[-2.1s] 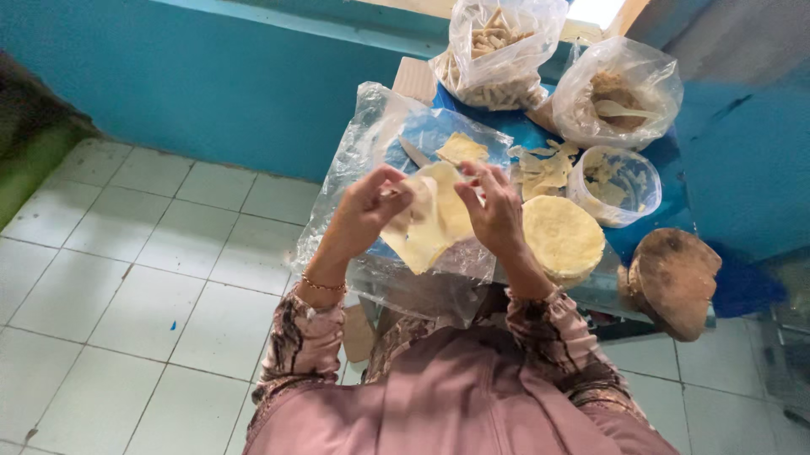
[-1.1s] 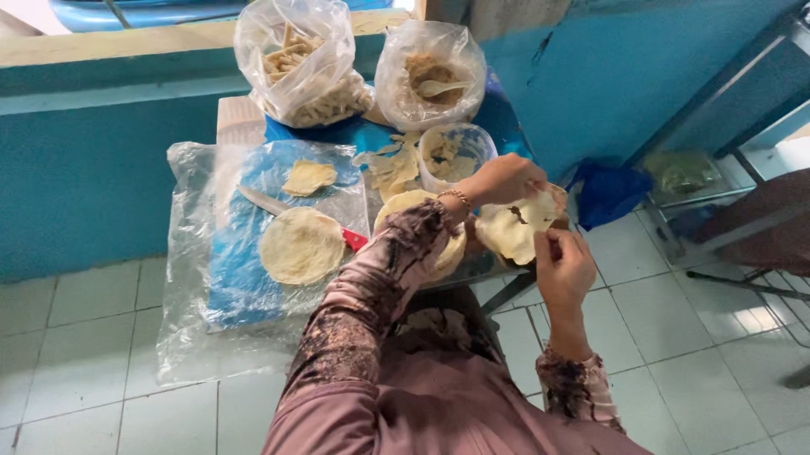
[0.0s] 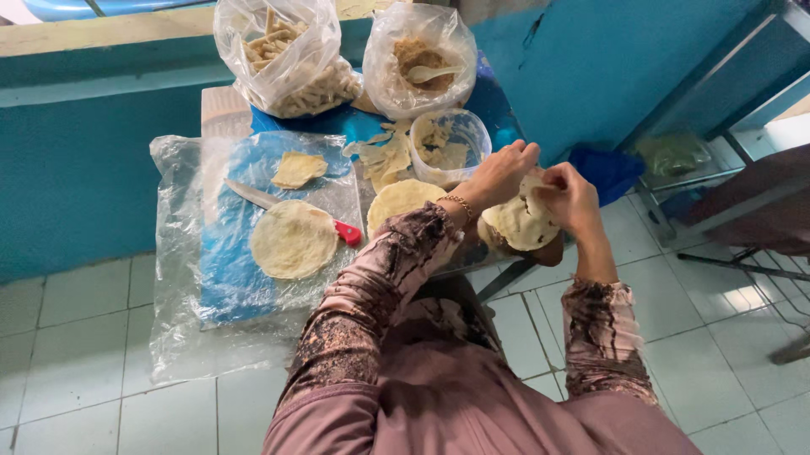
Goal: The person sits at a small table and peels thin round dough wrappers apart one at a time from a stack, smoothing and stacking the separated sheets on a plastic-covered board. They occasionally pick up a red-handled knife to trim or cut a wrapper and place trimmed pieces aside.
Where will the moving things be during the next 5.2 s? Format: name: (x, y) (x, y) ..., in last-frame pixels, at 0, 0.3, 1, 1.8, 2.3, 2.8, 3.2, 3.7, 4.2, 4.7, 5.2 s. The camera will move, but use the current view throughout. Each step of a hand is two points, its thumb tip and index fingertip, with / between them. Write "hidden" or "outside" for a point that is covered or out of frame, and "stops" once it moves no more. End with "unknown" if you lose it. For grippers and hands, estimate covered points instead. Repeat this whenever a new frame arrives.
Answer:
red-handled knife: (272, 202) (272, 202) (300, 208) (378, 208) (591, 242) (562, 259) (558, 243) (610, 267) (536, 207) (573, 269) (572, 202)
left hand: (519, 173)/(527, 159) (494, 170)/(496, 164) (365, 233)/(369, 210) (445, 300)/(471, 285) (564, 329)/(599, 326) (526, 248)/(529, 225) (529, 248)/(530, 224) (527, 242)/(530, 230) (514, 222)/(518, 194) (515, 218)/(520, 196) (524, 216)/(533, 206)
right hand: (533, 192)/(545, 177) (532, 181)/(536, 166) (519, 196)/(520, 191) (460, 250)/(424, 228) (606, 265)/(592, 243) (576, 290)/(577, 252) (568, 274)/(568, 238) (618, 293)/(620, 250) (545, 229)/(541, 196) (592, 307)/(590, 266) (562, 220)/(576, 213)

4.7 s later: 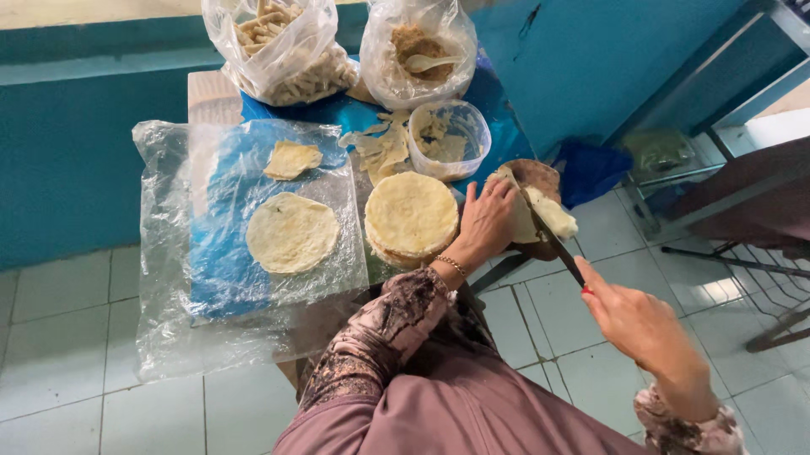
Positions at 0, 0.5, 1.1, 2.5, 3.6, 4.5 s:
red-handled knife: (570, 263) (568, 197) (545, 173) (619, 239) (618, 230) (538, 197)
torn dough wrapper with holes: (525, 211) (526, 212) (504, 202) (505, 203) (538, 186) (516, 187)
ragged half of a dough wrapper: (552, 212) (544, 214) (517, 219) (377, 130) (386, 143) (386, 143)
left hand: (509, 211)/(514, 189) (519, 210)/(528, 200) (495, 201)/(501, 186) (380, 100)/(384, 94) (516, 187)/(522, 178) (501, 176)/(509, 176)
right hand: (585, 300)/(583, 260) (555, 214)/(569, 207) (529, 203)/(535, 187) (605, 245)/(611, 240) (587, 234)/(606, 235) (546, 218)/(535, 190)

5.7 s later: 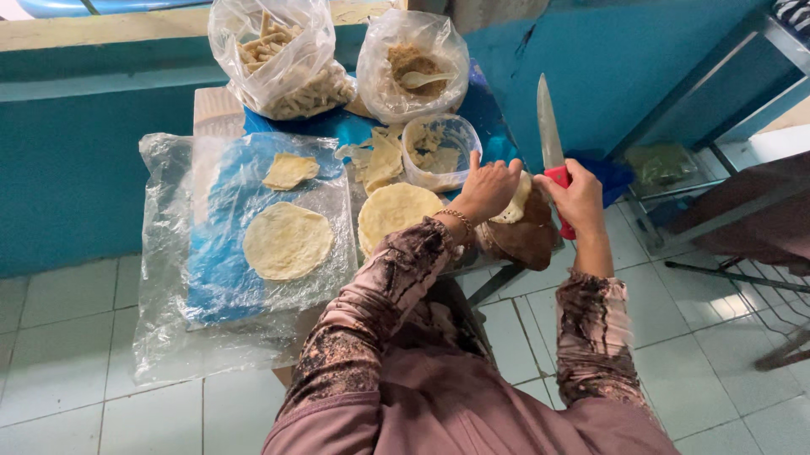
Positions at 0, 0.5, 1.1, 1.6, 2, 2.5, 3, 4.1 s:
red-handled knife: (553, 161) (516, 184) (498, 201) stops
torn dough wrapper with holes: (514, 202) (475, 196) (464, 235) (394, 197) (321, 160) (313, 167) (291, 171) (291, 171)
round dough wrapper: (287, 240) (287, 240) (287, 240) (287, 240) (287, 240) (294, 238) (290, 255) (376, 263)
left hand: (506, 180)/(510, 174) (458, 173)/(451, 163) (413, 197)/(415, 174) (398, 203)/(401, 181) (274, 206)/(272, 197) (292, 245)/(278, 234) (307, 226)/(298, 220) (352, 264)/(343, 244)
right hand: (538, 178)/(554, 171) (513, 185)/(517, 179) (472, 216)/(469, 206) (404, 208)/(396, 188) (324, 149)/(324, 142) (304, 150)/(300, 143) (328, 260)/(321, 222) (421, 223)/(410, 217)

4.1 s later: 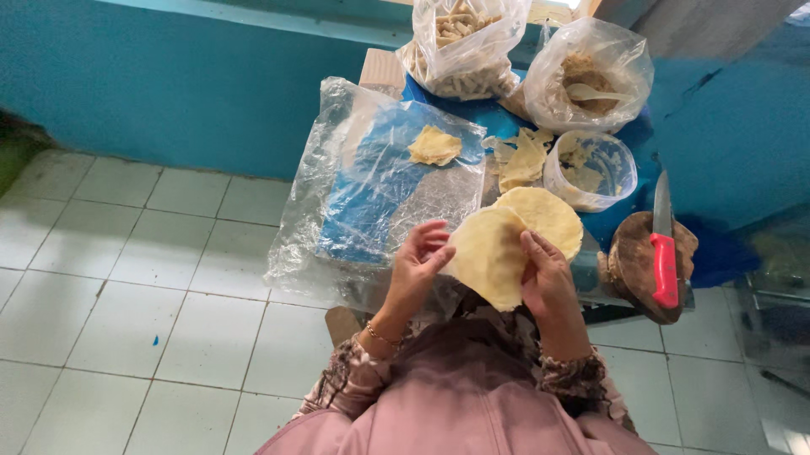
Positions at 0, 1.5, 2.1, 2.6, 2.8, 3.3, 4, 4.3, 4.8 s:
round dough wrapper: (489, 257) (475, 270) (476, 276) (480, 268) (489, 288) (501, 281) (540, 262) (575, 213) (525, 228)
round dough wrapper: (486, 258) (472, 270) (472, 278) (478, 270) (485, 290) (486, 280) (443, 256) (388, 260) (399, 259)
left hand: (452, 250)/(448, 228) (469, 261)/(469, 261) (462, 262)/(458, 258) (461, 257)/(463, 254) (474, 272)/(476, 267) (460, 252)/(464, 250) (396, 227)/(402, 238) (374, 228)/(379, 236) (390, 231)/(393, 238)
right hand: (528, 234)/(517, 225) (498, 261)/(490, 257) (496, 267)/(500, 265) (503, 263)/(504, 248) (496, 259)/(500, 249) (530, 255)/(529, 258) (601, 227)/(588, 231) (580, 182)/(577, 178) (556, 202)/(562, 197)

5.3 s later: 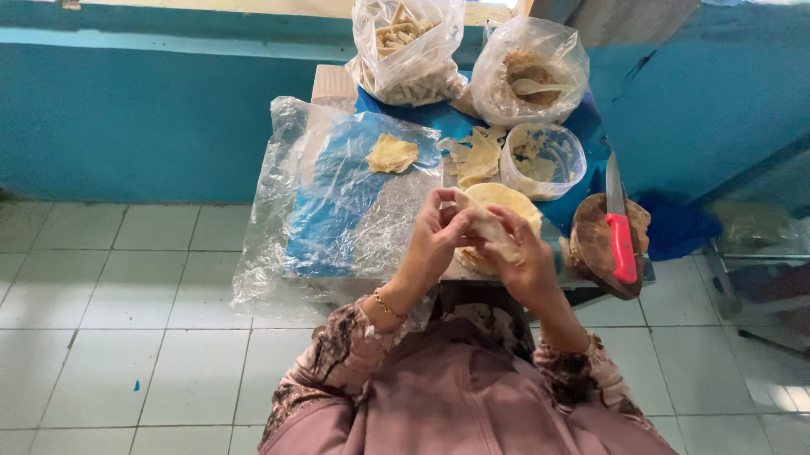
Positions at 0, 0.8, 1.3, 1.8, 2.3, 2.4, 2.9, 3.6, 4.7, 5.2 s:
clear plastic tub: (543, 159) (543, 159) (543, 159) (543, 159) (543, 159) (542, 161) (645, 159) (561, 165) stops
small square dough piece: hidden hidden hidden hidden hidden hidden (533, 192) (496, 154) (477, 202) (457, 216)
left hand: (468, 210)/(465, 197) (462, 204)/(457, 187) (463, 222)/(460, 204) (410, 187)/(409, 186) (485, 179)/(485, 174) (486, 171)/(488, 165) (527, 205)/(529, 190) (497, 163)/(490, 144) (443, 213)/(447, 212) (430, 220)/(448, 219)
right hand: (490, 247)/(500, 212) (514, 198)/(520, 197) (512, 198)/(518, 194) (591, 201)/(596, 198) (569, 220)/(572, 192) (554, 218)/(558, 197) (667, 226)/(676, 221) (559, 201)/(564, 185) (530, 183)/(530, 179) (484, 209)/(486, 203)

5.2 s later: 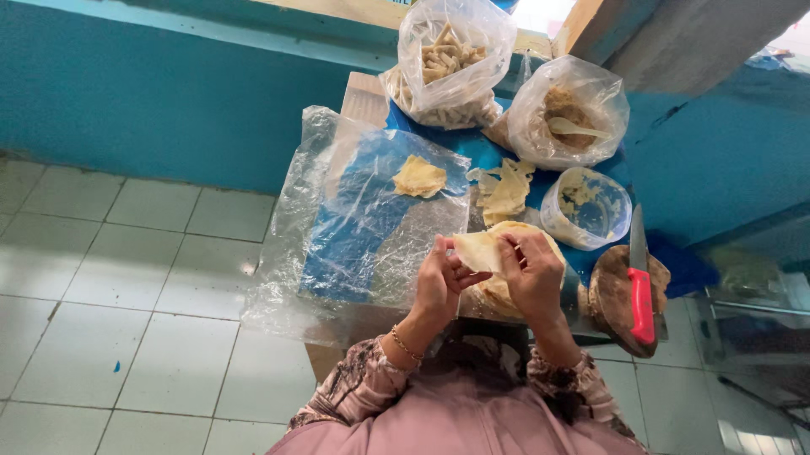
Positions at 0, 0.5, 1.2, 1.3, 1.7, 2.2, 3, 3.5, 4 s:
ragged half of a dough wrapper: (505, 191) (505, 191) (505, 191) (505, 191) (505, 191) (511, 185) (512, 177) stops
small square dough piece: (480, 252) (443, 166) (410, 178) stops
left hand: (444, 243)/(463, 244) (430, 159)/(420, 152) (388, 168)/(381, 167) (391, 172)/(384, 172) (400, 164)/(393, 159) (491, 217)/(493, 204) (493, 169)/(506, 156) (484, 268)/(457, 254) (488, 262)/(477, 241)
right hand: (502, 242)/(505, 235) (525, 259)/(525, 250) (550, 280)/(552, 274) (549, 281)/(551, 275) (541, 287)/(541, 278) (586, 298)/(592, 290) (617, 304)/(624, 298) (575, 307)/(580, 297) (661, 314)/(672, 305)

